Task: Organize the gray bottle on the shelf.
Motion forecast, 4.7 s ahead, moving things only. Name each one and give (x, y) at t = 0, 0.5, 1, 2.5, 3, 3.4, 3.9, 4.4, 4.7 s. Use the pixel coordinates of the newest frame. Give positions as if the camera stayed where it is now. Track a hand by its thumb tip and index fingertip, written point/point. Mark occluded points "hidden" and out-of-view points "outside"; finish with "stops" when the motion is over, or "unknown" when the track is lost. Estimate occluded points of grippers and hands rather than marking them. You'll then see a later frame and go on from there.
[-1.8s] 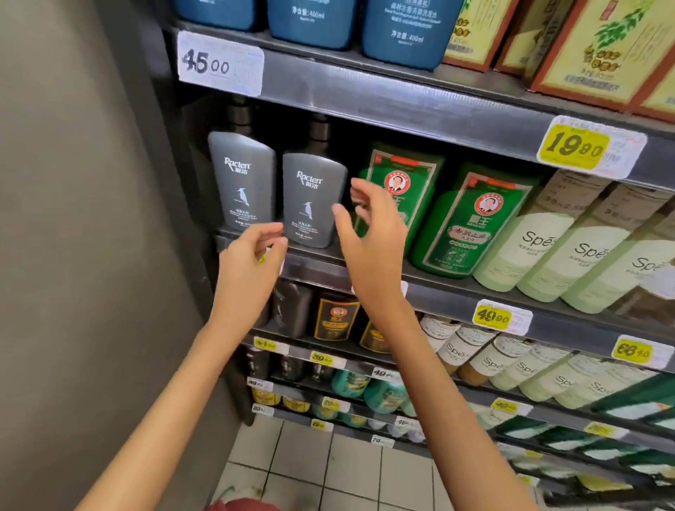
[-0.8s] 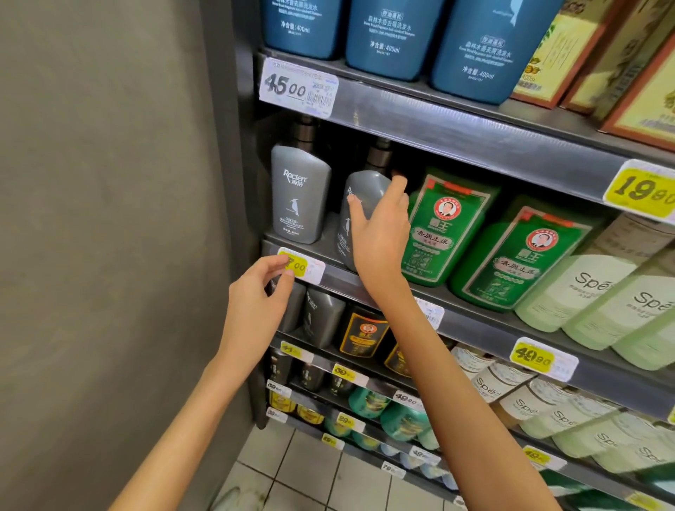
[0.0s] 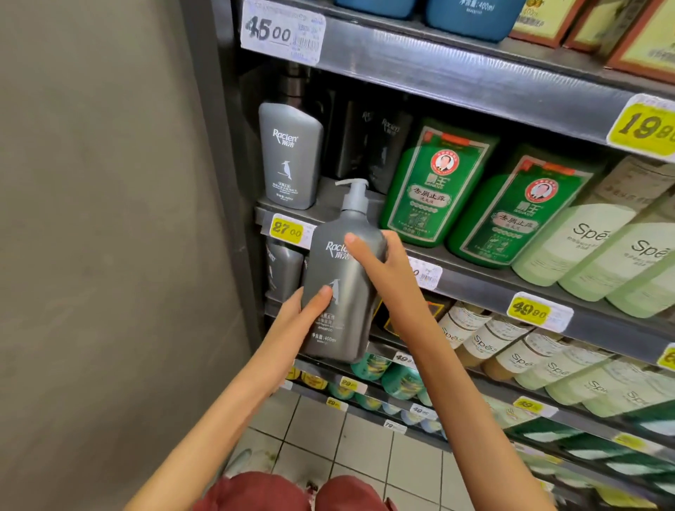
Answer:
gray pump bottle: (342, 282) (342, 303) (341, 304) (350, 285) (368, 287) (359, 282) (332, 278) (346, 172) (349, 169)
left hand: (332, 291)/(342, 279) (328, 306)/(347, 305) (348, 343)/(344, 314) (330, 298)/(354, 283) (345, 332)/(362, 278) (346, 316)/(358, 276) (334, 303)/(338, 274) (326, 209)/(320, 176) (335, 209)/(328, 175)
right hand: (343, 237)/(353, 245) (365, 257)/(337, 255) (340, 265)/(339, 262) (362, 272)/(371, 270) (352, 319)/(392, 268) (343, 307)/(375, 270) (347, 286)/(341, 278) (352, 192)/(378, 173) (358, 196)/(383, 170)

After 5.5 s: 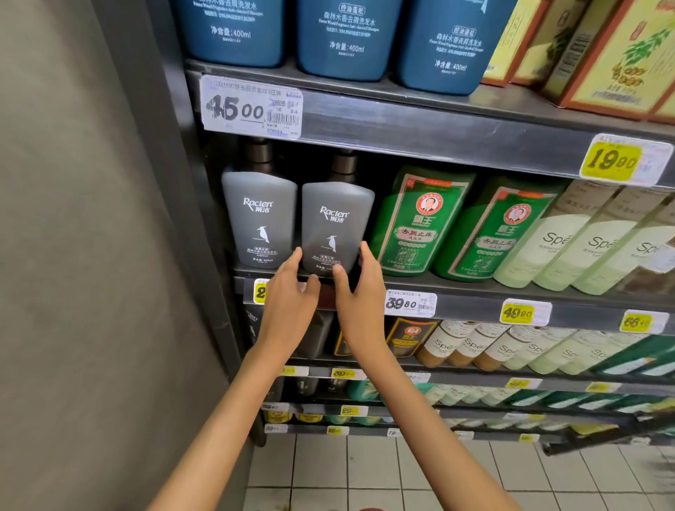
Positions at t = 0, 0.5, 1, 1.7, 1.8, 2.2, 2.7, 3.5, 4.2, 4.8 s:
gray pump bottle: (259, 216) (259, 216) (259, 216) (270, 219) (285, 235) (360, 324) (384, 358) (387, 333) (372, 340) (385, 357)
left hand: (312, 273)/(297, 240) (313, 276)/(301, 244) (248, 290)/(254, 264) (230, 309)/(237, 285) (228, 309)/(235, 287) (342, 351)/(353, 339) (368, 381)/(369, 351) (401, 390)/(359, 320) (374, 376)/(374, 336) (368, 394)/(369, 351)
right hand: (335, 264)/(360, 239) (341, 266)/(365, 242) (275, 209)/(293, 174) (257, 217)/(292, 185) (266, 227)/(304, 193) (370, 281)/(371, 276) (412, 310)/(390, 289) (404, 303)/(405, 295) (383, 317)/(378, 306) (380, 388)/(394, 347)

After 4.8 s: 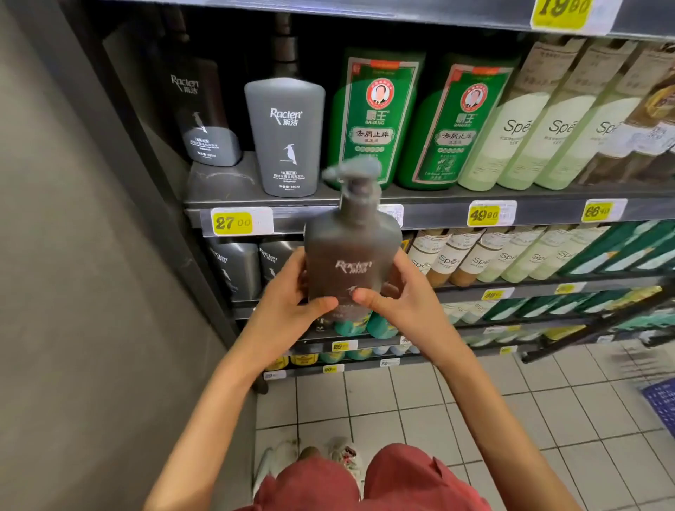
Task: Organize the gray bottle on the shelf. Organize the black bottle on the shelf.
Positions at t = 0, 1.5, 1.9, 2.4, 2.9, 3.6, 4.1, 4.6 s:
gray pump bottle: (351, 261) (219, 125) (213, 136) (206, 134) (205, 147) stops
left hand: (338, 299)/(334, 256) (192, 165)/(175, 117) (192, 165)/(174, 129) (205, 156)/(171, 137) (203, 166)/(163, 154) (291, 292)/(293, 273) (329, 285)/(328, 266) (342, 301)/(341, 282)
right hand: (348, 288)/(357, 247) (220, 162)/(244, 143) (221, 170)/(249, 149) (243, 193)/(243, 158) (262, 198)/(251, 179) (349, 276)/(344, 266) (383, 252)/(392, 235) (389, 249)/(394, 242)

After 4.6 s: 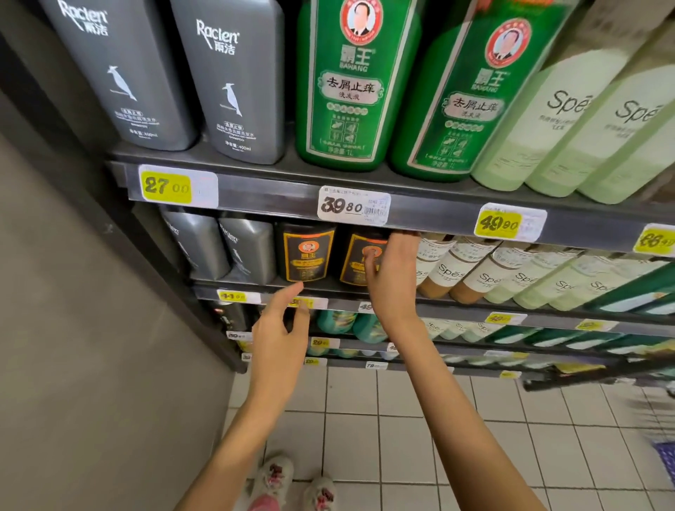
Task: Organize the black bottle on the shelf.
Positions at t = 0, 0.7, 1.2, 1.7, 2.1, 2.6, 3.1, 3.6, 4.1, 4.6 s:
black bottle with gold-edged label: (362, 258) (364, 263) (363, 261) (370, 262) (373, 306) (400, 463) (395, 494) (384, 475) (393, 468) (421, 495)
left hand: (299, 304)/(304, 281) (308, 315)/(313, 292) (296, 322)/(298, 297) (300, 325)/(307, 303) (317, 358)/(312, 329) (395, 493)/(390, 465) (366, 468)/(398, 482) outside/(377, 471) outside/(355, 433) outside
right hand: (375, 248)/(383, 241) (373, 264)/(391, 232) (362, 254)/(393, 243) (348, 258)/(405, 241) (351, 310)/(401, 292) (432, 408)/(421, 376) (459, 433)/(400, 406) (449, 398)/(408, 385) (393, 423)/(395, 406) (461, 442)/(411, 426)

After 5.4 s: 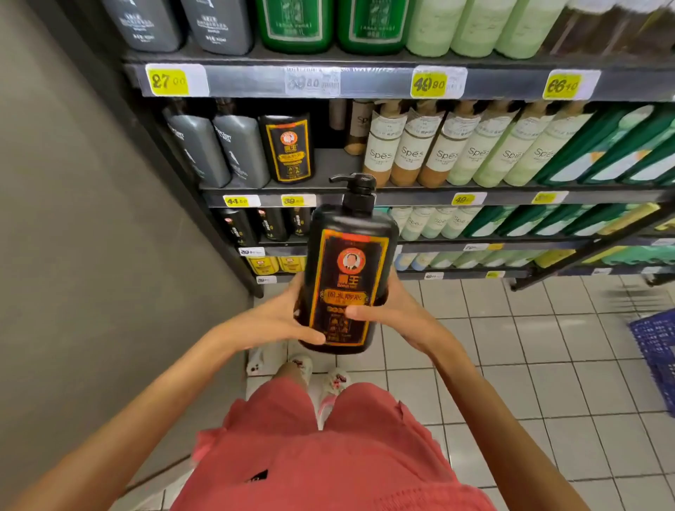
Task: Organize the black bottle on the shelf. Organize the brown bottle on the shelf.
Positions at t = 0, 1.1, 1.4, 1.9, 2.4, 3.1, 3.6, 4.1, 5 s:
black bottle with gold-edged label: (347, 277) (351, 220) (346, 172) (337, 153) (339, 154) (341, 151) stops
brown Spes pump bottle: (383, 144) (383, 144) (383, 144) (383, 144) (383, 144) (383, 144) (383, 144) (379, 144) (405, 212)
left hand: (328, 344)/(330, 273) (345, 232)/(346, 221) (333, 190)/(329, 171) (324, 174)/(311, 145) (324, 168)/(311, 153) (331, 168)/(315, 163) (321, 184)/(322, 176) (320, 189)/(321, 183) (391, 252)/(361, 213)
right hand: (345, 314)/(356, 259) (362, 221)/(356, 212) (351, 169)/(356, 160) (344, 163)/(360, 146) (347, 162)/(363, 145) (349, 175)/(362, 160) (384, 156)/(399, 138) (370, 139)/(396, 120) (413, 188)/(417, 188)

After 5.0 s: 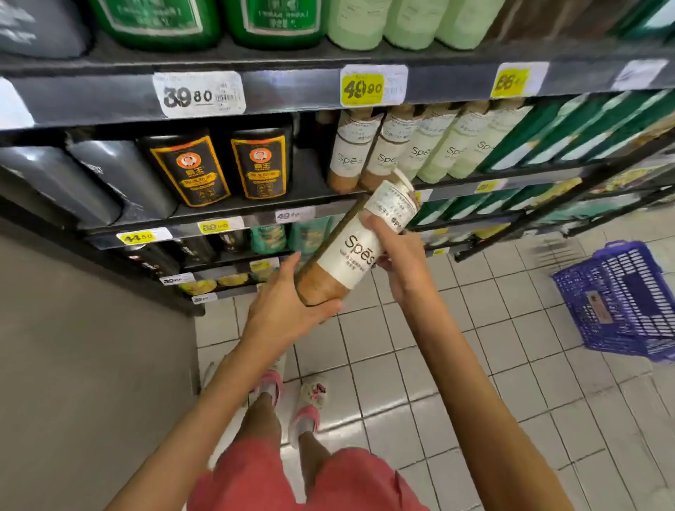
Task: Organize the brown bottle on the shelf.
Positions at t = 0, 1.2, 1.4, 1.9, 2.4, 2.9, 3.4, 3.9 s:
brown Spes pump bottle: (353, 248) (438, 289) (436, 297) (398, 313) (395, 312) (399, 307) (375, 335) (363, 289)
left hand: (343, 304)/(301, 251) (467, 355)/(440, 304) (459, 359)/(455, 329) (424, 359)/(392, 313) (403, 338)/(403, 324) (393, 353)/(396, 293) (394, 321)/(392, 327) (371, 323)/(368, 296)
right hand: (359, 222)/(364, 219) (456, 250)/(429, 250) (460, 261)/(432, 257) (402, 281)/(399, 276) (405, 286)/(384, 286) (383, 349)/(404, 299) (374, 303)/(361, 326) (360, 304)/(361, 281)

